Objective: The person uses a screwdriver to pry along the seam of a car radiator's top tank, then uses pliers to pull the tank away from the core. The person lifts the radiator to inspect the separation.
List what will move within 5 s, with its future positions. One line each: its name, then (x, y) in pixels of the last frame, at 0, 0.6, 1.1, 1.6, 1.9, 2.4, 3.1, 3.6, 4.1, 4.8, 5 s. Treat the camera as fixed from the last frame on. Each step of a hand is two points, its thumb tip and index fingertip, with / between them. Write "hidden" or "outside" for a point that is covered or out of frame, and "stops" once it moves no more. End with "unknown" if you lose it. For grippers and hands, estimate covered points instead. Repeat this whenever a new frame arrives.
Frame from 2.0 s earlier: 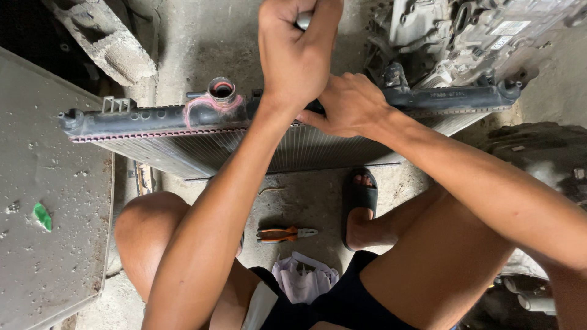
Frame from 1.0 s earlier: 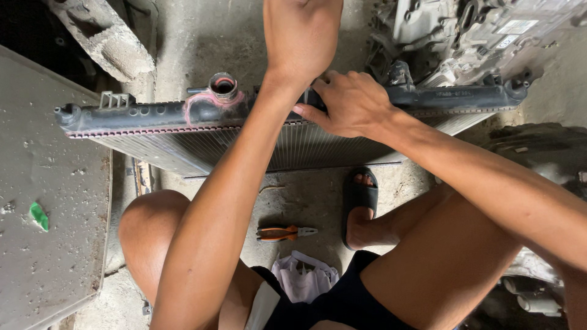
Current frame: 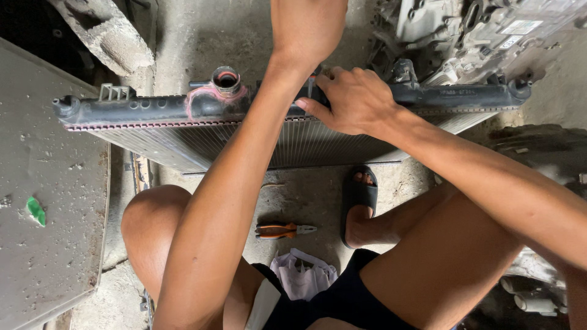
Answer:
car radiator with black top tank: (293, 126) (294, 123) (295, 125) (293, 117) stops
red and black screwdriver: hidden (287, 64) (96, 128) (87, 130) (85, 133) (81, 137) (76, 144) (76, 143) (78, 143) hidden hidden
left hand: outside/(333, 12) outside (247, 72)/(219, 55) (216, 63)/(206, 44) (202, 69)/(195, 44) (187, 76)/(189, 56) (192, 91)/(191, 58) (191, 90)/(191, 57) (188, 88)/(188, 53) (192, 64)/(184, 57) (187, 59)/(182, 60)
right hand: (302, 105)/(322, 82) (300, 90)/(323, 82) (343, 46)/(356, 63) outside/(478, 19) (533, 17)/(533, 42) (467, 84)/(460, 100) (398, 95)/(399, 100) (398, 97)/(396, 99) (389, 93)/(392, 96) (499, 13)/(493, 16) (494, 21)/(493, 26)

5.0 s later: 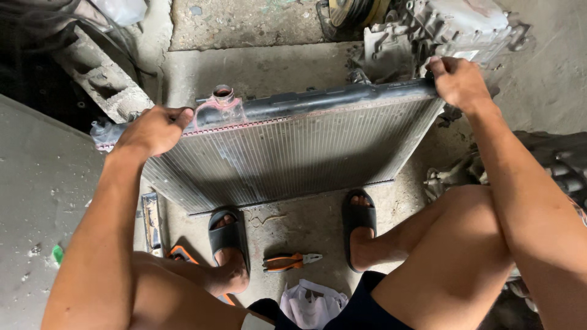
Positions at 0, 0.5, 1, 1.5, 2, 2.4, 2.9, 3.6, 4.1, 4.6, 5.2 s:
red and black screwdriver: hidden hidden hidden hidden hidden hidden hidden (200, 189) (291, 180) (298, 171) (299, 173)
left hand: (192, 113)/(188, 115) (113, 107)/(102, 105) (106, 120)/(101, 114) (111, 121)/(100, 113) (118, 118)/(105, 107) (185, 114)/(177, 98) (210, 115)/(206, 108) (201, 123)/(203, 115) (223, 151)/(201, 126) stops
right hand: (436, 57)/(439, 61) (430, 54)/(437, 64) (430, 58)/(440, 63) (426, 63)/(437, 66) (426, 65)/(436, 67) (425, 67)/(435, 67) (376, 106)/(368, 98) (196, 200)/(190, 203) (285, 184)/(278, 183) (294, 179)/(293, 183) (295, 183)/(292, 183)

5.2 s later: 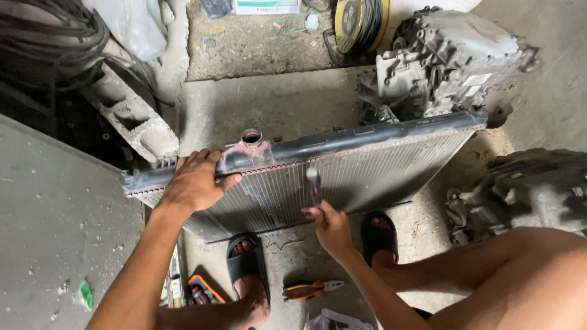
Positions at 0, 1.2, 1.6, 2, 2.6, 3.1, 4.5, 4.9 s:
car radiator with black top tank: (305, 180) (315, 177) (315, 178) (320, 175) stops
red and black screwdriver: (316, 198) (286, 203) (286, 208) (277, 209) (263, 207) (250, 207) (249, 216) (267, 232)
left hand: (240, 179)/(220, 155) (243, 179)/(224, 154) (235, 182)/(227, 156) (226, 185)/(229, 158) (228, 186)/(230, 157) (228, 187)/(232, 157) (216, 196)/(233, 155) (231, 189)/(232, 154)
right hand: (313, 208)/(310, 209) (291, 212)/(289, 214) (289, 215)/(284, 214) (280, 220)/(278, 213) (271, 209)/(270, 205) (256, 215)/(260, 210) (252, 226)/(251, 214) (274, 245)/(275, 238)

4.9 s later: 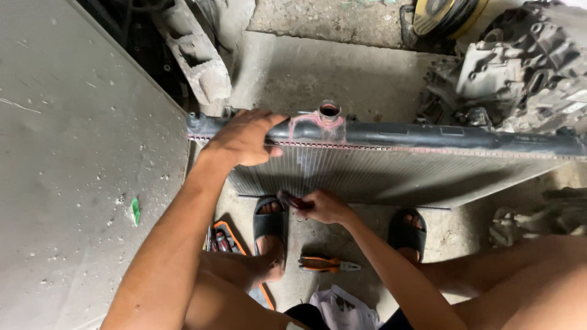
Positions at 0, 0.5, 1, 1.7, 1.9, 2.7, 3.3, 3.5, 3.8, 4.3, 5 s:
red and black screwdriver: (303, 204) (338, 244) (332, 249) stops
orange-handled pliers: (329, 265) (329, 265) (327, 266) (315, 176) (332, 154) (300, 165) (287, 135) (287, 115) (274, 145) (209, 211) (306, 144)
left hand: (274, 152)/(283, 117) (258, 149)/(280, 118) (290, 151)/(279, 117) (271, 157)/(282, 124) (275, 159)/(282, 120) (305, 152)/(283, 108) (307, 146)/(284, 106) (307, 146)/(283, 106) (297, 150)/(286, 105) (283, 151)/(279, 111) (298, 149)/(285, 105)
right hand: (296, 216)/(298, 210) (313, 259)/(319, 237) (314, 269)/(310, 247) (343, 175)/(342, 145) (361, 151)/(369, 121) (323, 160)/(357, 133) (296, 111)/(297, 105) (300, 107)/(280, 96) (293, 144)/(271, 101) (242, 201)/(225, 196) (329, 131)/(317, 102)

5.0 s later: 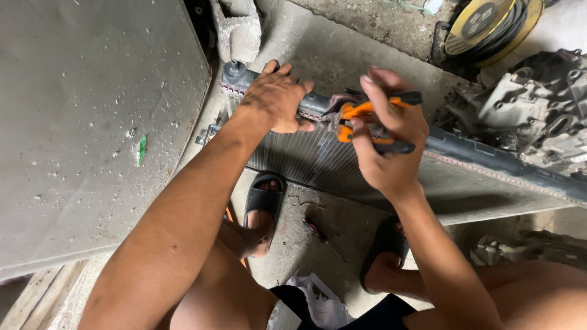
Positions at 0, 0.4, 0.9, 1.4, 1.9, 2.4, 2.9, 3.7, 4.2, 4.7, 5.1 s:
car radiator with black top tank: (385, 162) (384, 161) (381, 161) (375, 163) (379, 198) (359, 209) (347, 212) (343, 218) (353, 217) (355, 212) (351, 216)
orange-handled pliers: (365, 122) (353, 128) (344, 125) (381, 101) (449, 197) (450, 236) (439, 249) (450, 267) (447, 257) (445, 248) (444, 242)
left hand: (313, 133)/(310, 85) (308, 132)/(306, 89) (311, 130)/(312, 82) (285, 133)/(303, 114) (267, 185)/(288, 150) (243, 198)/(262, 161) (220, 205)/(236, 166) (174, 103)/(200, 135) (177, 93)/(205, 125) (194, 134)/(181, 132) (276, 182)/(275, 131)
right hand: (363, 120)/(363, 86) (343, 129)/(348, 98) (323, 116)/(315, 92) (372, 88)/(353, 71) (419, 222)/(428, 184) (426, 260)/(429, 212) (425, 272)/(427, 223) (416, 286)/(420, 237) (410, 264)/(422, 226) (409, 256)/(423, 217) (412, 252)/(423, 213)

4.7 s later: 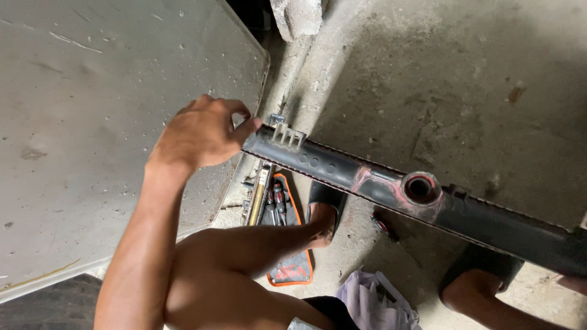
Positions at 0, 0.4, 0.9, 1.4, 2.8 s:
car radiator with black top tank: (449, 211) (448, 205) (452, 203) (451, 202) (450, 198)
orange-handled pliers: outside outside outside outside (562, 228)
left hand: (258, 127)/(249, 124) (339, 182)/(340, 121) (414, 211)/(405, 166) (414, 202)/(412, 156) (402, 163)/(385, 145)
right hand: (534, 267)/(567, 219) (539, 263)/(570, 213) (544, 265)/(571, 203) (542, 270)/(563, 206) (531, 258)/(551, 199)

